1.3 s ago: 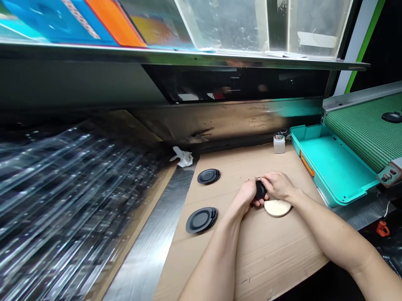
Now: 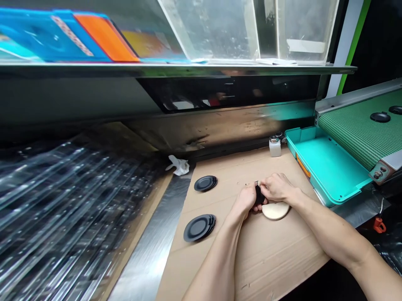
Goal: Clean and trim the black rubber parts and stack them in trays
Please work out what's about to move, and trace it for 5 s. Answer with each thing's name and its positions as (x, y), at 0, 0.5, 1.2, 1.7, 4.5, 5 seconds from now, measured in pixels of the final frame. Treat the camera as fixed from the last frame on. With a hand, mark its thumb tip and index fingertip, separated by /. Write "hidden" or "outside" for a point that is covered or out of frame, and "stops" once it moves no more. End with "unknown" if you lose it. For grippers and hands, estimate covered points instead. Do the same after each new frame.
black round rubber part: (259, 195) (252, 182) (240, 175) hidden hidden hidden
cream half-round sponge: (275, 210) (275, 210) (267, 182) (253, 173) (260, 191) (266, 187)
left hand: (257, 182)/(265, 193) (252, 171)/(254, 173) (255, 175)/(232, 162) (246, 172)/(257, 167) unknown
right hand: (261, 184)/(262, 188) (275, 178)/(273, 176) (268, 185)/(268, 180) (253, 178)/(252, 177) (260, 179)/(261, 182) (373, 251)/(378, 240)

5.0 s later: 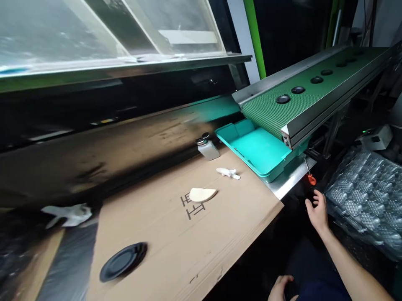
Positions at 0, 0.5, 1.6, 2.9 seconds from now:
black round rubber part: hidden (275, 271) (267, 266) (268, 267)
orange air blow gun: (312, 179) (324, 179) (295, 273) (296, 280)
left hand: outside/(300, 282) (281, 266)/(279, 258) (275, 261)/(267, 252) (276, 265)/(267, 256)
right hand: (310, 201)/(315, 192) (318, 178)/(315, 175) (297, 279)/(304, 277) (299, 285)/(304, 283)

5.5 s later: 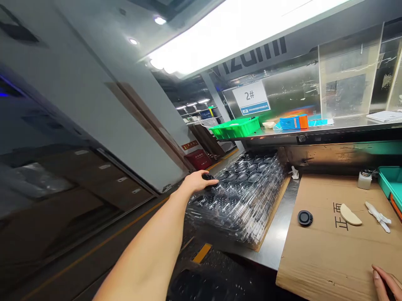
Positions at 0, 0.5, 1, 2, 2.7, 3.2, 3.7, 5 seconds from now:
black round rubber part: (208, 176) (219, 180) (231, 178) hidden hidden hidden hidden hidden
black round rubber part: outside outside outside outside outside outside outside (341, 208)
twisted white wiping cloth: (379, 217) (379, 217) (379, 217) (379, 217) (379, 217) (379, 217) (379, 217) (344, 211)
left hand: (219, 180)/(209, 173) (228, 186)/(222, 178) (240, 186)/(235, 176) (329, 270)/(330, 251) unknown

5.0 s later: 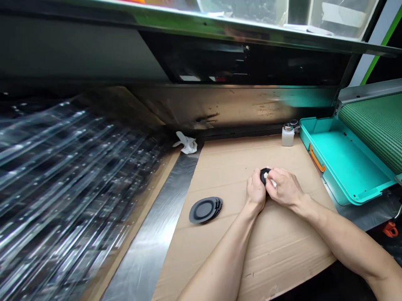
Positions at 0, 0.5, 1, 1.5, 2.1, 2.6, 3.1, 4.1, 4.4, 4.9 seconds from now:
twisted white wiping cloth: (270, 179) (291, 154) (291, 123) (290, 119) (265, 170) (274, 171) (275, 170) (277, 168) (276, 176) (263, 181)
left hand: (260, 167)/(268, 175) (259, 165)/(272, 168) (258, 163)/(272, 163) (256, 161)/(270, 161) (257, 164)/(271, 161) (260, 167)/(274, 165) (262, 167)/(273, 164) (262, 168)/(272, 164) (266, 167)/(276, 162) (258, 166)/(271, 162)
right hand: (270, 175)/(269, 178) (292, 154)/(289, 157) (294, 123)/(292, 125) (292, 120)/(291, 121) (267, 172)/(263, 172) (272, 173)/(272, 177) (272, 170)/(271, 173) (276, 170)/(274, 173) (270, 171)/(267, 175) (263, 185)/(263, 189)

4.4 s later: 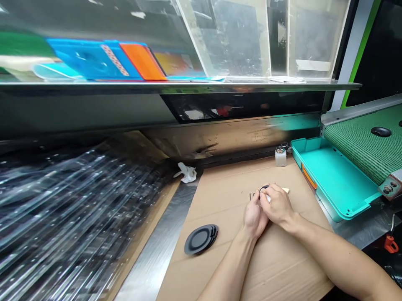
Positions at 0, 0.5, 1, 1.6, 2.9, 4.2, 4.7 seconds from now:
twisted white wiping cloth: (268, 197) (256, 204) (260, 202) (267, 190) (268, 186) hidden (261, 201)
left hand: (260, 190)/(269, 183) (252, 190)/(265, 184) (250, 190)/(262, 183) (253, 191)/(263, 184) (260, 189)/(269, 184) (257, 189)/(267, 188) (252, 190)/(260, 182)
right hand: (263, 193)/(261, 197) (258, 208)/(257, 212) (262, 206)/(264, 210) (267, 193)/(266, 196) (269, 189)/(269, 192) (261, 196)/(260, 200) (263, 202)/(263, 204)

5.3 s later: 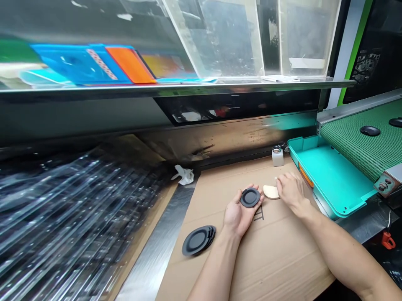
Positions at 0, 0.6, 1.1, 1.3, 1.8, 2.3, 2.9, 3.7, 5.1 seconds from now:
cream half-round sponge: (271, 191) (244, 193) (262, 174) (257, 185) (263, 191) (254, 191) (263, 183) (251, 206) (267, 207)
twisted white wiping cloth: (277, 179) (295, 182) (295, 182) (295, 182) (295, 182) (295, 182) (295, 182) (295, 182) (270, 184)
left hand: (242, 191)/(252, 185) (246, 190)/(255, 181) (243, 191)/(250, 181) (243, 189)/(251, 181) (245, 190)/(253, 184) (252, 189)/(262, 183) (245, 190)/(255, 183) (239, 189)/(249, 183) (245, 189)/(262, 189)
right hand: (277, 181)/(278, 183) (250, 204)/(247, 196) (264, 186)/(262, 181) (261, 199)/(260, 183) (265, 203)/(261, 194) (255, 201)/(255, 188) (262, 195)/(258, 183) (250, 220)/(248, 211) (270, 183)/(265, 181)

